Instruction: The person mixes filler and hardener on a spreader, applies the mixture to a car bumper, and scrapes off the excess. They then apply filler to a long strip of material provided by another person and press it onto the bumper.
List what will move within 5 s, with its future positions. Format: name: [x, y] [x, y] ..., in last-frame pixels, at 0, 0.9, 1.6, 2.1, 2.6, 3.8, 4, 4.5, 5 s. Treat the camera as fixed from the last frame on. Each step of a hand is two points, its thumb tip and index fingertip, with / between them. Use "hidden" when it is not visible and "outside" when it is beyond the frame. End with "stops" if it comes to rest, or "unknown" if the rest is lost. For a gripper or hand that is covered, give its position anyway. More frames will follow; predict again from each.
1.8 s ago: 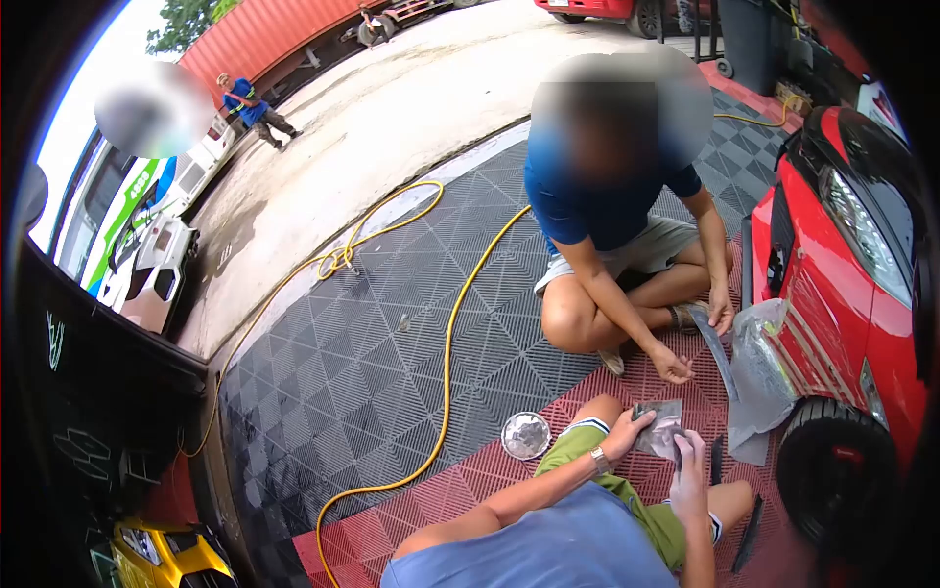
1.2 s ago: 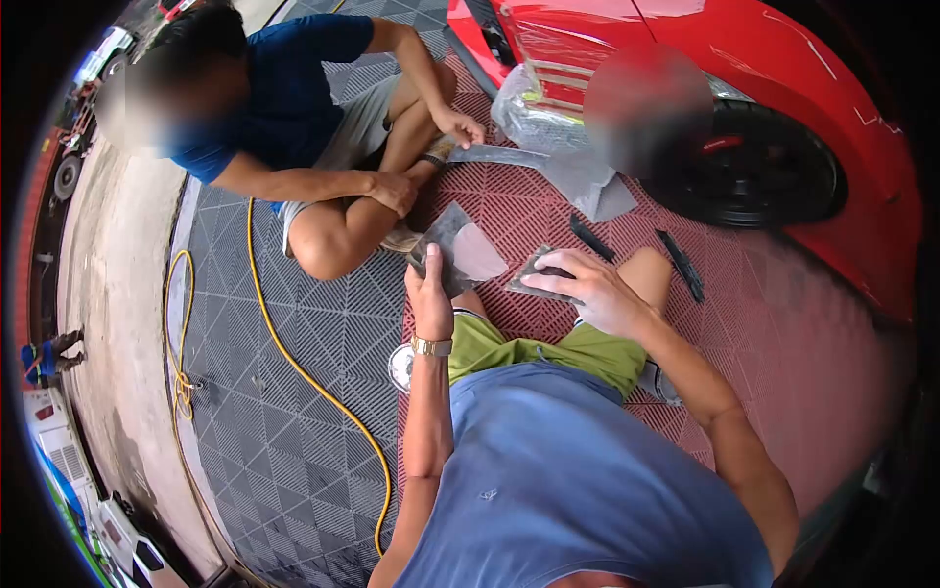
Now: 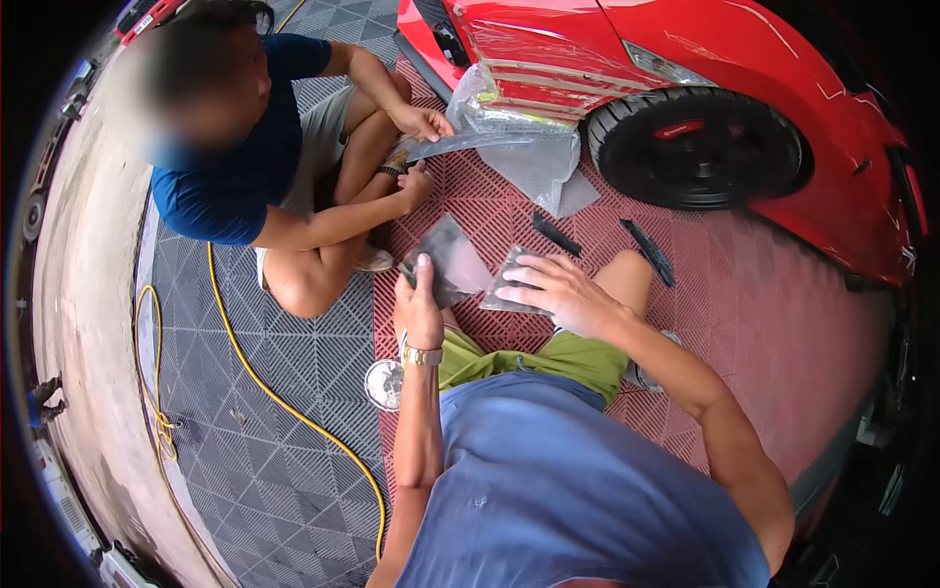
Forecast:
metal scraper with blue grip: [446, 260] [466, 273] [465, 271] [473, 272] [470, 266] [410, 240] [404, 264] [391, 295] [387, 292]
plain metal filler spreader: [515, 281] [508, 266] [516, 283] [527, 263] [514, 287] [507, 312] [533, 265] [465, 189] [441, 192]
left hand: [426, 258]/[433, 254] [454, 273]/[464, 272] [450, 263]/[459, 264] [453, 265]/[463, 264] [450, 261]/[459, 255] [379, 242]/[391, 235] [377, 261]/[384, 259] [367, 293]/[372, 290] [362, 293]/[368, 288]
right hand: [542, 294]/[507, 286] [529, 294]/[501, 284] [538, 305]/[502, 296] [550, 285]/[517, 262] [528, 306]/[503, 282] [520, 326]/[490, 304] [558, 273]/[535, 251] [475, 190]/[471, 180] [435, 202]/[447, 184]

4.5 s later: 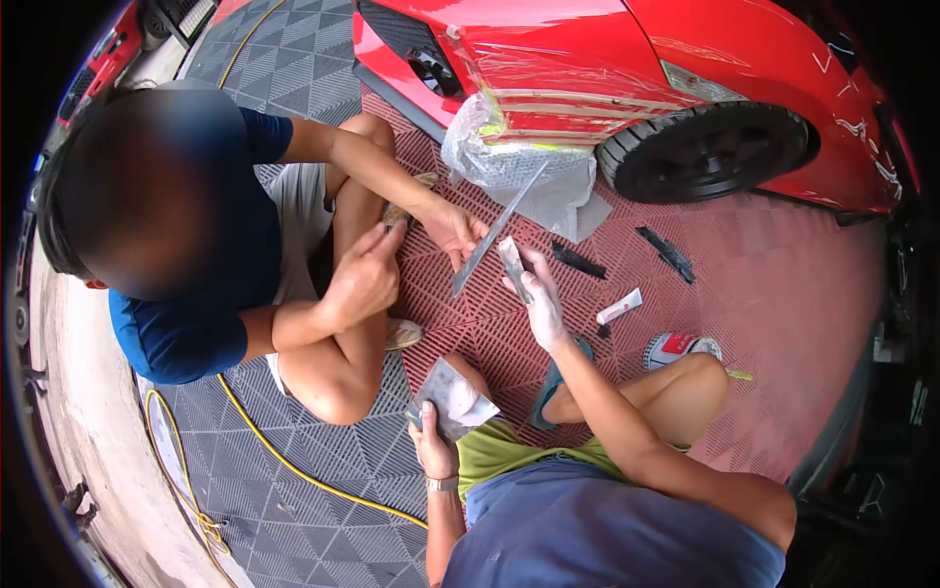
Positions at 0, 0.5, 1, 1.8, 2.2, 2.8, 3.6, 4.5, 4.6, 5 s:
metal scraper with blue grip: [452, 400] [448, 398] [440, 386] [490, 326] [478, 337] [470, 341] [473, 315] [501, 308] [502, 325] [510, 332]
plain metal filler spreader: [514, 269] [484, 275] [488, 306] [553, 330] [559, 257] [499, 209] [536, 253] [598, 223] [587, 194] [562, 158]
left hand: [426, 405]/[427, 397] [420, 406]/[423, 397] [414, 393]/[416, 384] [466, 336]/[473, 322] [449, 344]/[452, 333] [444, 351]/[446, 342] [440, 322]/[446, 314] [463, 313]/[470, 296] [464, 328]/[475, 319] [483, 331]/[493, 333]
right hand: [529, 271]/[515, 254] [481, 289]/[487, 262] [486, 322]/[489, 293] [557, 372]/[546, 349] [580, 260]/[556, 239] [493, 233]/[507, 212] [539, 276]/[541, 246] [625, 233]/[596, 209] [613, 203]/[590, 176] [572, 175]/[572, 148]

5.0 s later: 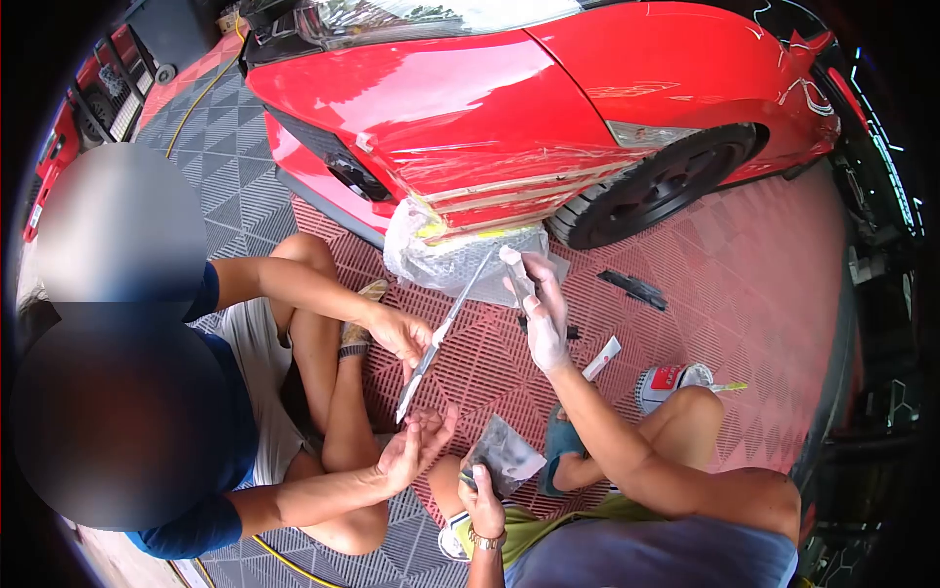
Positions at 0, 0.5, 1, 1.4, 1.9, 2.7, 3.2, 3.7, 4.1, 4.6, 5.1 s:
metal scraper with blue grip: [502, 457] [499, 458] [497, 464] [503, 464] [508, 466] [571, 426] [606, 435] [597, 423] [564, 466] [532, 474] [541, 463]
plain metal filler spreader: [517, 276] [491, 275] [483, 263] [505, 253] [506, 248] [627, 371] [621, 425] [618, 440] [615, 376] [620, 367] [642, 356]
left hand: [476, 465]/[487, 461] [476, 464]/[484, 456] [472, 471]/[480, 459] [481, 469]/[491, 465] [486, 469]/[495, 470] [554, 429]/[541, 418] [576, 436]/[572, 424] [570, 426]/[567, 428] [548, 472]/[548, 469] [519, 479]/[520, 470] [534, 467]/[537, 458]
right hand: [533, 299]/[524, 257] [490, 300]/[504, 273] [468, 295]/[486, 279] [490, 278]/[510, 263] [486, 277]/[507, 261] [651, 381]/[625, 355] [634, 439]/[620, 426] [641, 449]/[618, 449] [635, 378]/[624, 352] [640, 366]/[621, 336] [683, 338]/[649, 330]

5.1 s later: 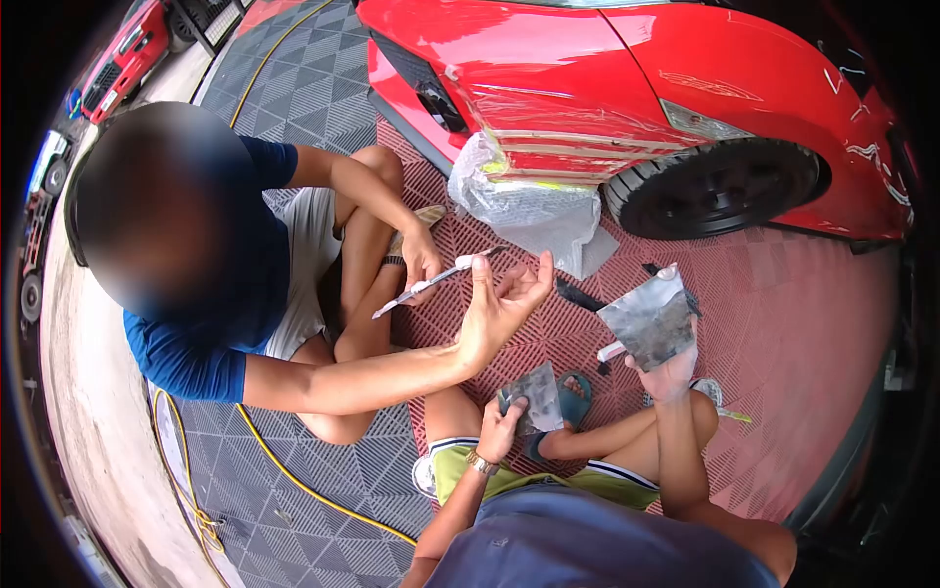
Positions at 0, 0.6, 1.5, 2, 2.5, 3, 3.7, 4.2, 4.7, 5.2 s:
metal scraper with blue grip: [530, 397] [539, 400] [547, 391] [559, 365] hidden hidden [564, 354] stops
plain metal filler spreader: [651, 318] [631, 295] [531, 212] [619, 270] [525, 183] [516, 211] [575, 202] [606, 333] [598, 306] [594, 230]
left hand: [523, 399]/[529, 393] [530, 400]/[536, 394] [537, 401]/[539, 398] [556, 357]/[535, 338] [467, 254]/[484, 225] [464, 252]/[480, 233] [456, 267]/[475, 241] [519, 331]/[523, 325] [538, 376]/[536, 369] [523, 377]/[517, 366]
right hand: [694, 314]/[662, 293] [687, 300]/[641, 268] [570, 218]/[537, 207] [659, 268]/[628, 255] [570, 182]/[539, 177] [557, 212]/[529, 213] [622, 223]/[596, 209] [625, 315]/[604, 322] [615, 285]/[602, 296] [603, 215]/[594, 215]

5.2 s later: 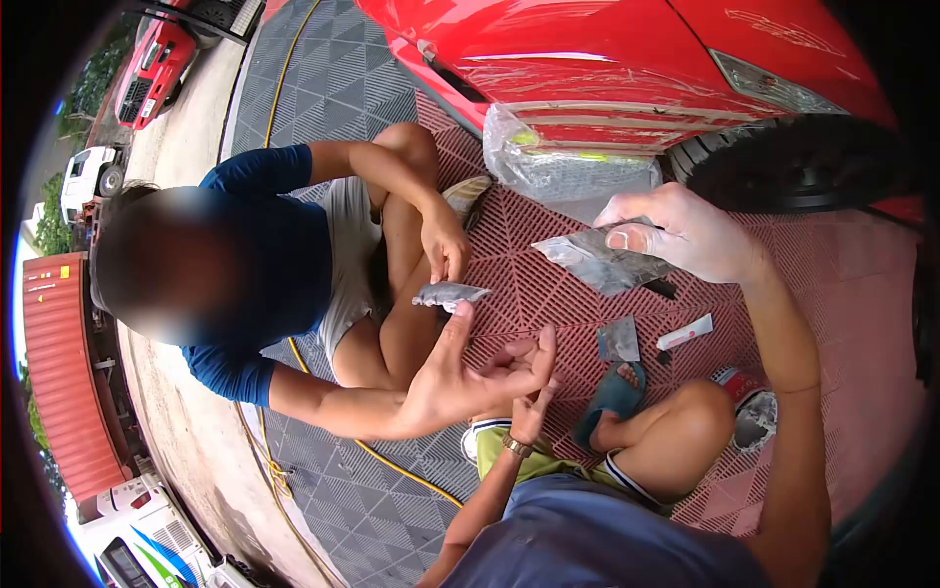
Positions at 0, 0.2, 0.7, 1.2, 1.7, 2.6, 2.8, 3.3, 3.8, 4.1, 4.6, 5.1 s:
metal scraper with blue grip: [618, 341] [618, 341] [618, 341] [618, 341] [618, 341] [618, 341] [618, 341] [617, 341] [613, 329] [631, 327] [645, 329] [640, 326]
plain metal filler spreader: [602, 260] [649, 275] [642, 345] [635, 342] [635, 342] [635, 342] [635, 342] [633, 335] [653, 337] [692, 329] [676, 338] [671, 334]
left hand: [552, 382]/[550, 367] [564, 384]/[565, 370] [586, 369]/[584, 362] [531, 379]/[529, 368] [557, 406]/[551, 389] [587, 378]/[580, 367] [605, 356]/[599, 333] [604, 353]/[599, 330] [597, 343]/[590, 332] [604, 337]/[606, 325] [635, 328]/[636, 319] [635, 319]/[636, 320]
right hand: [613, 244]/[608, 234] [666, 260]/[660, 256] [653, 336]/[652, 325] [676, 296]/[668, 277] [633, 319]/[627, 304] [680, 299]/[672, 280] [642, 347]/[655, 323] [640, 347]/[650, 320] [662, 349]/[666, 339] [699, 342]/[697, 332] [661, 385]/[675, 343] [669, 363]/[653, 345]

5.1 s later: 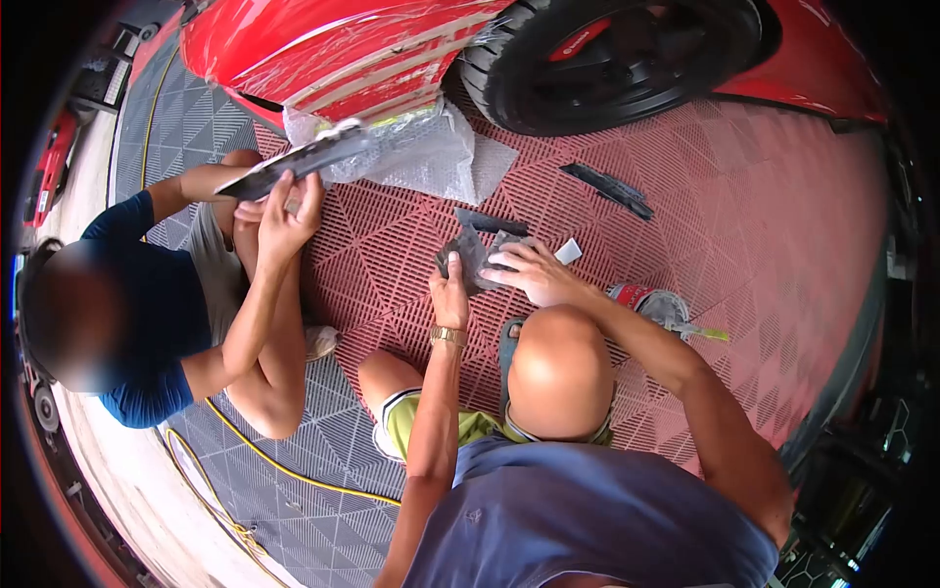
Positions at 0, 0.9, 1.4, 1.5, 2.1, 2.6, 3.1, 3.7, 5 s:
metal scraper with blue grip: [464, 259] [448, 237] [478, 236] [484, 238] [478, 292] [475, 287] [475, 287] [475, 287] [460, 296]
plain metal filler spreader: [502, 257] [534, 252] [521, 256] [517, 254] [503, 228] [487, 274] [491, 276] [503, 249] [498, 242]
left hand: [456, 254]/[465, 257] [430, 246]/[439, 235] [464, 250]/[475, 237] [468, 252]/[477, 240] [468, 276]/[454, 272] [450, 319]/[442, 313] [458, 302]/[454, 296] [470, 234]/[467, 230] [461, 292]/[447, 288]
right hand: [514, 287]/[486, 274] [547, 251]/[547, 236] [531, 256]/[528, 238] [525, 254]/[522, 236] [518, 232]/[510, 221] [495, 268]/[489, 260] [496, 270]/[494, 265] [527, 73]/[533, 71] [513, 260]/[513, 249]

